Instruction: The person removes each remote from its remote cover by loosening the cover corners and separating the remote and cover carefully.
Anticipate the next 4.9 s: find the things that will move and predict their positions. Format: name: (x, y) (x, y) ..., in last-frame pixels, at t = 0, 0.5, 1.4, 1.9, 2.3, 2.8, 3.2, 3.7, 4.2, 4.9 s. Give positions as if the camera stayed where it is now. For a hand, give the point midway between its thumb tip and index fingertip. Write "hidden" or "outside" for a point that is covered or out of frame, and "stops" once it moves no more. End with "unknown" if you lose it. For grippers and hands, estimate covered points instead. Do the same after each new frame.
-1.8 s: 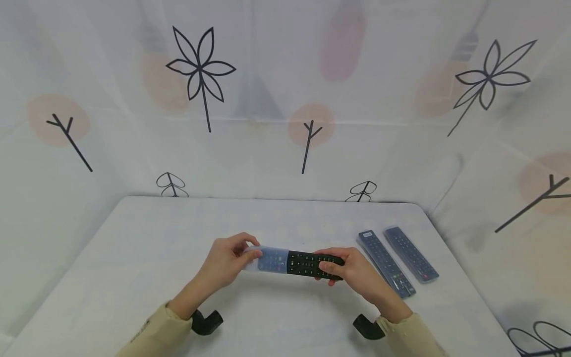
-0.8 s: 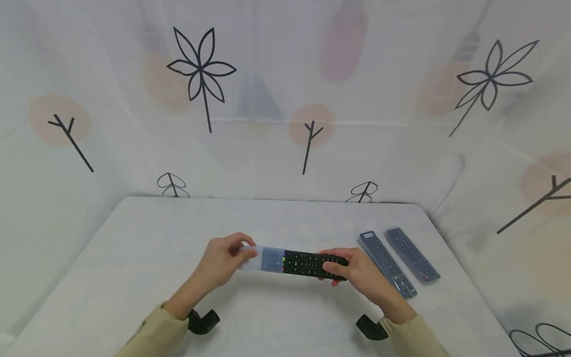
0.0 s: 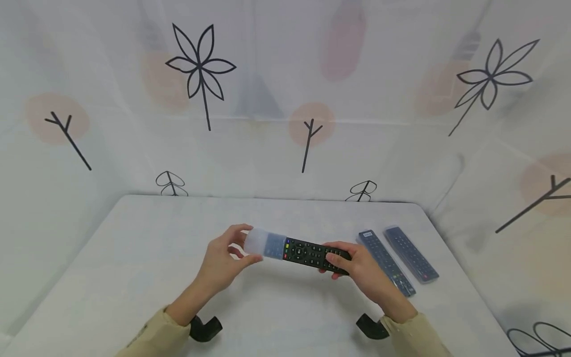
black remote with colored buttons: (310, 254) (303, 250) (304, 254) (305, 254) (306, 255) (307, 256) (306, 256) (321, 256) (315, 261) (300, 271)
short translucent remote cover: (265, 244) (257, 244) (256, 249) (254, 249) (253, 248) (250, 248) (249, 248) (228, 245) (228, 249) (230, 255)
left hand: (265, 244) (261, 243) (258, 248) (255, 248) (253, 248) (251, 248) (250, 250) (229, 243) (231, 243) (236, 243)
right hand: (331, 253) (335, 249) (338, 252) (339, 252) (339, 253) (340, 254) (340, 254) (354, 254) (347, 257) (334, 263)

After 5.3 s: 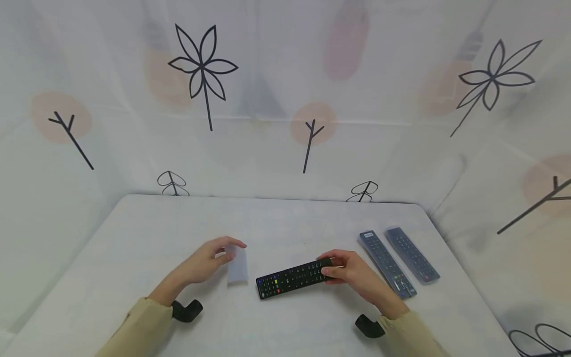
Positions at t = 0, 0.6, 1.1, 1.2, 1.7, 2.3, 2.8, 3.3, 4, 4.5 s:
black remote with colored buttons: (295, 278) (287, 277) (275, 276) (274, 275) (268, 269) (264, 267) stops
right hand: (327, 266) (317, 264) (308, 255) (305, 252) (295, 243) (283, 241) (277, 240) (276, 240) (285, 234) (314, 232)

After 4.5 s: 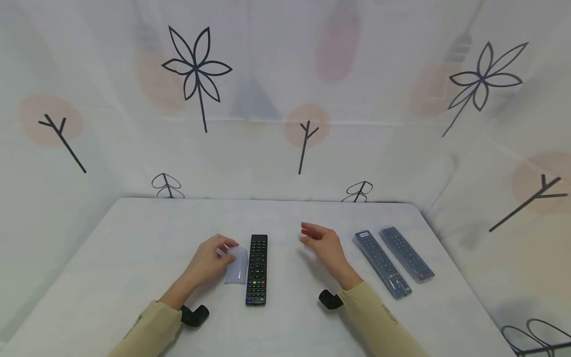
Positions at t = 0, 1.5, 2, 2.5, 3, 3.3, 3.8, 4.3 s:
long black remote: (383, 264) (383, 264) (380, 263) (380, 264) (374, 265) (365, 268) (345, 271) (329, 271)
translucent remote cover with white label: (383, 264) (383, 264) (380, 263) (380, 264) (374, 265) (365, 268) (345, 271) (329, 271)
right hand: (310, 232) (393, 257) (391, 258) (394, 257) (387, 258) (376, 260) (356, 263) (340, 263)

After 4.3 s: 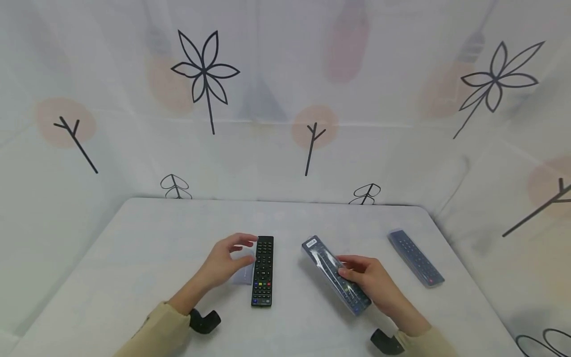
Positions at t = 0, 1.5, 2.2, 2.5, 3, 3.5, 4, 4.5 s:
long black remote: (335, 275) (312, 286) (310, 288) (307, 288) (303, 283) (295, 275) (293, 269) (297, 270)
translucent remote cover with white label: (335, 275) (312, 286) (310, 288) (307, 288) (303, 283) (297, 279) stops
left hand: (264, 249) (291, 251) (291, 249) (291, 247) (297, 250) (299, 249) (300, 248) (309, 252)
right hand: (346, 267) (323, 276) (312, 282) (311, 282) (311, 268) (302, 269) (303, 265) (310, 251)

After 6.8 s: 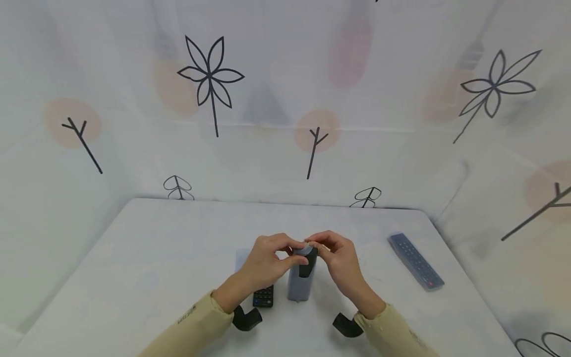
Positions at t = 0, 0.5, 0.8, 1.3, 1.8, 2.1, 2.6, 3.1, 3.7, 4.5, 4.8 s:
left hand: (315, 258) (315, 254) (314, 253) (309, 253) (306, 250) (306, 249) (306, 246) (301, 246) (302, 248) (300, 253) (300, 257)
right hand: (317, 243) (325, 244) (321, 249) (315, 252) (317, 252) (316, 252) (318, 253) (317, 252) (317, 251) (320, 257) (319, 257)

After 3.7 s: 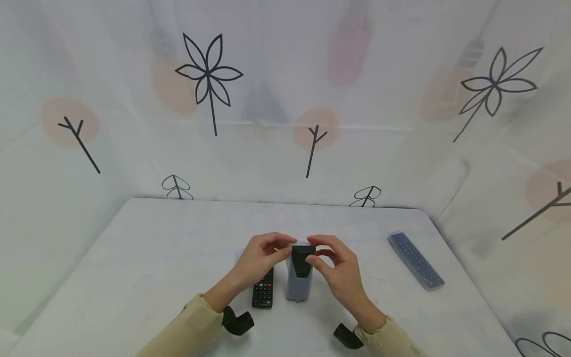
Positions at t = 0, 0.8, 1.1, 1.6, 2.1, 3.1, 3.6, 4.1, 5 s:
translucent remote cover with white label: (299, 282) (299, 282) (300, 283) (299, 285) (299, 286) (300, 288) (299, 290) stops
left hand: (301, 247) (300, 253) (299, 257) (299, 259) (298, 263) (297, 270) (295, 274) (295, 279) (295, 281)
right hand: (317, 251) (319, 257) (319, 257) (319, 261) (319, 266) (319, 273) (318, 275) (318, 281) (317, 281)

